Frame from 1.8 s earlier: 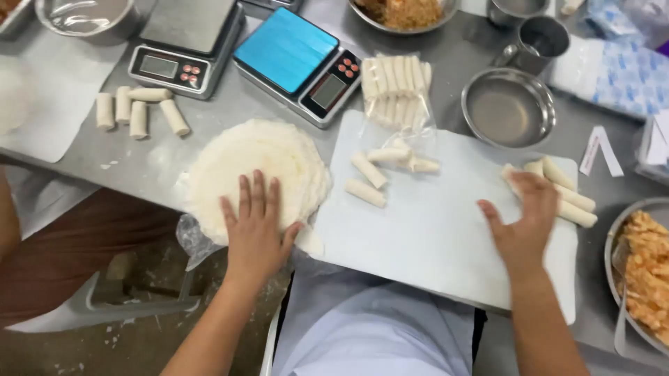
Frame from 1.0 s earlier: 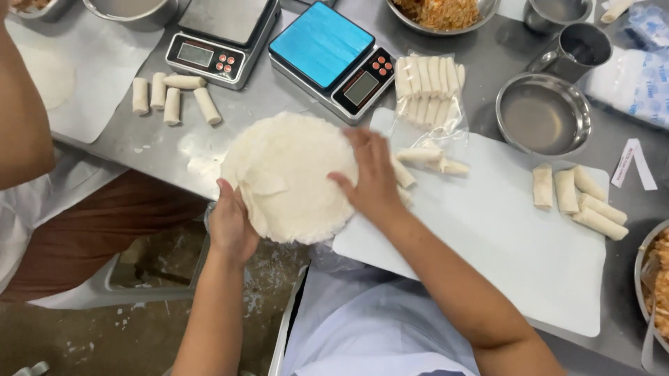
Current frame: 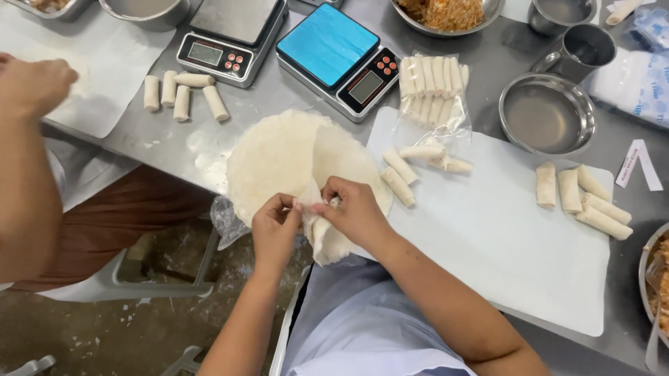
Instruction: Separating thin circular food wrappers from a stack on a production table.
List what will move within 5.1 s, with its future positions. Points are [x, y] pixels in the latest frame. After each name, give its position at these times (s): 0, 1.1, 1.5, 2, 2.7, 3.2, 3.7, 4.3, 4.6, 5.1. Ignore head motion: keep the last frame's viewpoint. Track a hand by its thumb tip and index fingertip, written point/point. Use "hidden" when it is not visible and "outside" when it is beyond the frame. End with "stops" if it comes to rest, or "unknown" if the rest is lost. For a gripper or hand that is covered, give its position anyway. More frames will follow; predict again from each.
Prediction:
thin round wrapper bundle: [340, 188] [430, 212] [433, 229] [418, 241] [426, 244] [425, 237] [431, 226] [370, 192] [354, 180] [358, 189]
thin round wrapper: hidden hidden hidden hidden hidden hidden [514, 225] [559, 234] [551, 236] [532, 235]
left hand: [301, 207]/[304, 206] [407, 240]/[392, 203] [394, 241]/[395, 202] [393, 219]/[390, 205] [388, 218]/[388, 212] [400, 204]/[407, 206] [405, 214]/[409, 212] [323, 174]/[322, 166] [297, 163]/[301, 156] [324, 227]/[312, 195]
right hand: [311, 211]/[328, 204] [426, 229]/[425, 224] [409, 233]/[408, 226] [418, 224]/[426, 213] [457, 220]/[462, 215] [472, 203]/[471, 213] [497, 206]/[485, 212] [596, 208]/[609, 232] [569, 218]/[585, 188] [366, 189]/[370, 185]

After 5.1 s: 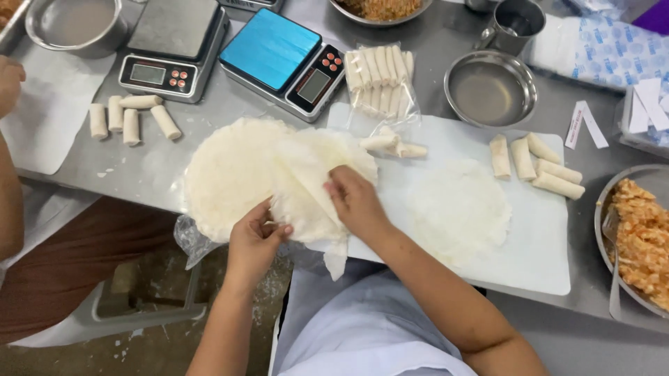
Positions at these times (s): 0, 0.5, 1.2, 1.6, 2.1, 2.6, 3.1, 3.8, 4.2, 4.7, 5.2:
thin round wrapper bundle: [319, 186] [325, 197] [372, 195] [358, 192] [360, 195] [362, 199] [365, 195] [361, 228] [366, 242] [384, 230] [383, 225]
thin round wrapper: hidden hidden hidden hidden hidden hidden hidden hidden hidden [451, 238] [494, 230]
left hand: [290, 229]/[274, 199] [303, 170]/[303, 179] [340, 223]/[328, 201] [317, 227]/[320, 217] [339, 236]/[336, 220] [328, 228]/[328, 229] [328, 222]/[323, 209] [326, 237]/[336, 210] [327, 228]/[335, 226] [329, 204]/[344, 210] [321, 197]/[330, 208]
right hand: [325, 185]/[329, 181] [327, 169]/[340, 157] [401, 178]/[399, 144] [313, 261]/[335, 216] [343, 226]/[343, 228] [347, 225]/[356, 227] [362, 218]/[358, 206] [364, 228]/[366, 216] [377, 215]/[385, 206] [490, 210]/[499, 210] [549, 211]/[565, 217]

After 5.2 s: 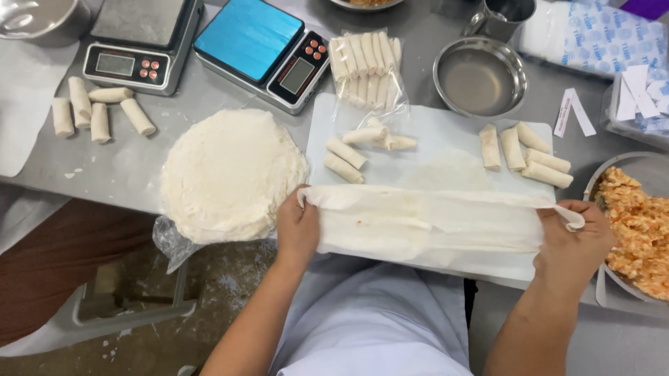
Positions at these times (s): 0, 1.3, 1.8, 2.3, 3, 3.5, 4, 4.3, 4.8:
thin round wrapper bundle: [374, 221] [356, 207] [356, 206] [355, 209] [359, 208] [358, 210] [355, 216] stops
thin round wrapper: [486, 222] [452, 207] stops
left hand: [310, 194]/[320, 205] [319, 242]/[316, 229] [324, 238]/[320, 227] [322, 243]/[319, 231] [329, 243]/[325, 227] [329, 244]/[327, 230] [334, 243]/[325, 235] [335, 242]/[326, 238] [327, 242]/[325, 235]
right hand: [541, 202]/[556, 208] [327, 230]/[326, 226] [323, 242]/[326, 235] [336, 244]/[335, 238] [333, 253]/[341, 236] [338, 245]/[341, 244] [345, 238]/[341, 244] [340, 244]/[347, 246] [333, 244]/[344, 241]

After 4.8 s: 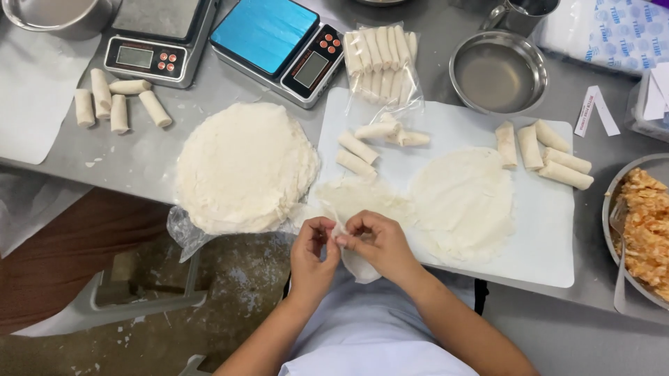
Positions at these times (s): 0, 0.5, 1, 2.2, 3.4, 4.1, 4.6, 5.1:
thin round wrapper bundle: [361, 211] [368, 218] [365, 240] [368, 212] [374, 228] [367, 210] [382, 232] [384, 244]
left hand: [335, 237]/[333, 229] [331, 239]/[336, 234] [329, 239]/[338, 221] [376, 224]/[375, 211] [351, 217]/[363, 199] [336, 204]/[352, 201] [377, 217]/[368, 206] [377, 221]/[370, 214]
right hand: [340, 239]/[351, 236] [345, 234]/[350, 234] [355, 234]/[360, 223] [375, 232]/[391, 201] [387, 195]/[394, 197] [411, 186]/[417, 198] [390, 213]/[397, 209] [375, 235]/[395, 208]

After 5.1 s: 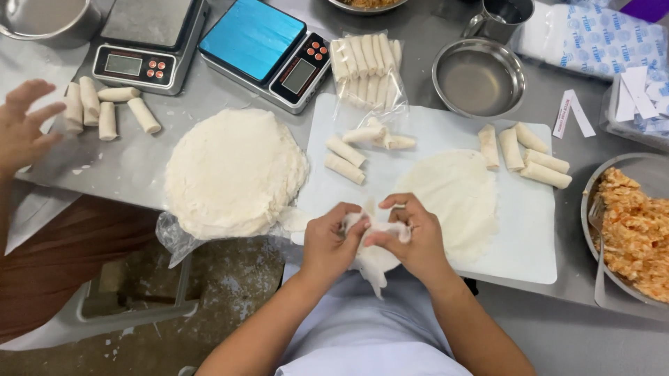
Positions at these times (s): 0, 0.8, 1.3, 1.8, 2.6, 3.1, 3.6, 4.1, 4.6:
thin round wrapper bundle: [374, 245] [290, 220] [347, 266] [446, 207] stops
thin round wrapper: hidden [526, 206] [453, 207] hidden hidden hidden hidden hidden hidden
thin round wrapper bundle: hidden hidden hidden [235, 172] [196, 136] [352, 203] [362, 199] [355, 206] [368, 185]
left hand: [367, 223]/[361, 217] [256, 196]/[256, 209] [352, 254]/[345, 221] [271, 209]/[258, 175] [179, 109]/[175, 97] [299, 202]/[302, 187] [322, 226]/[316, 209] [317, 230]/[317, 215] [348, 249]/[338, 199]
right hand: [365, 237]/[384, 211] [569, 195]/[558, 199] [476, 189]/[505, 172] [493, 175]/[519, 155] [300, 192]/[309, 153] [369, 167]/[375, 148] [335, 224]/[337, 219] [349, 208]/[334, 204] [396, 179]/[430, 152]

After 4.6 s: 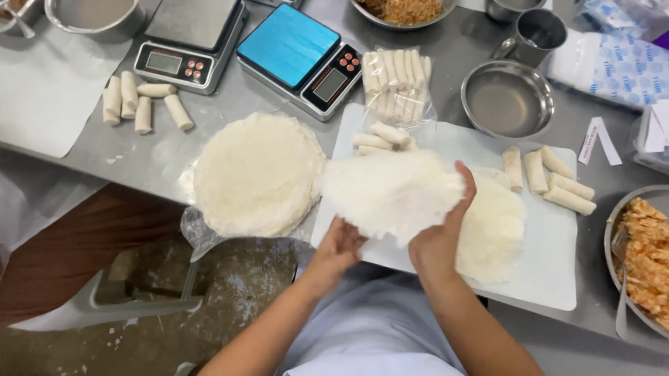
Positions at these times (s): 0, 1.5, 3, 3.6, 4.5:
thin round wrapper bundle: [392, 195] [394, 239] [371, 194] [364, 201] [361, 210]
left hand: [367, 257]/[359, 207] [378, 210]/[377, 203] [348, 247]/[340, 230] [337, 240]/[333, 232] [313, 228]/[315, 220]
right hand: [424, 192]/[459, 167] [398, 204]/[412, 201] [354, 247]/[358, 242] [345, 241]/[346, 240] [343, 279]/[336, 235]

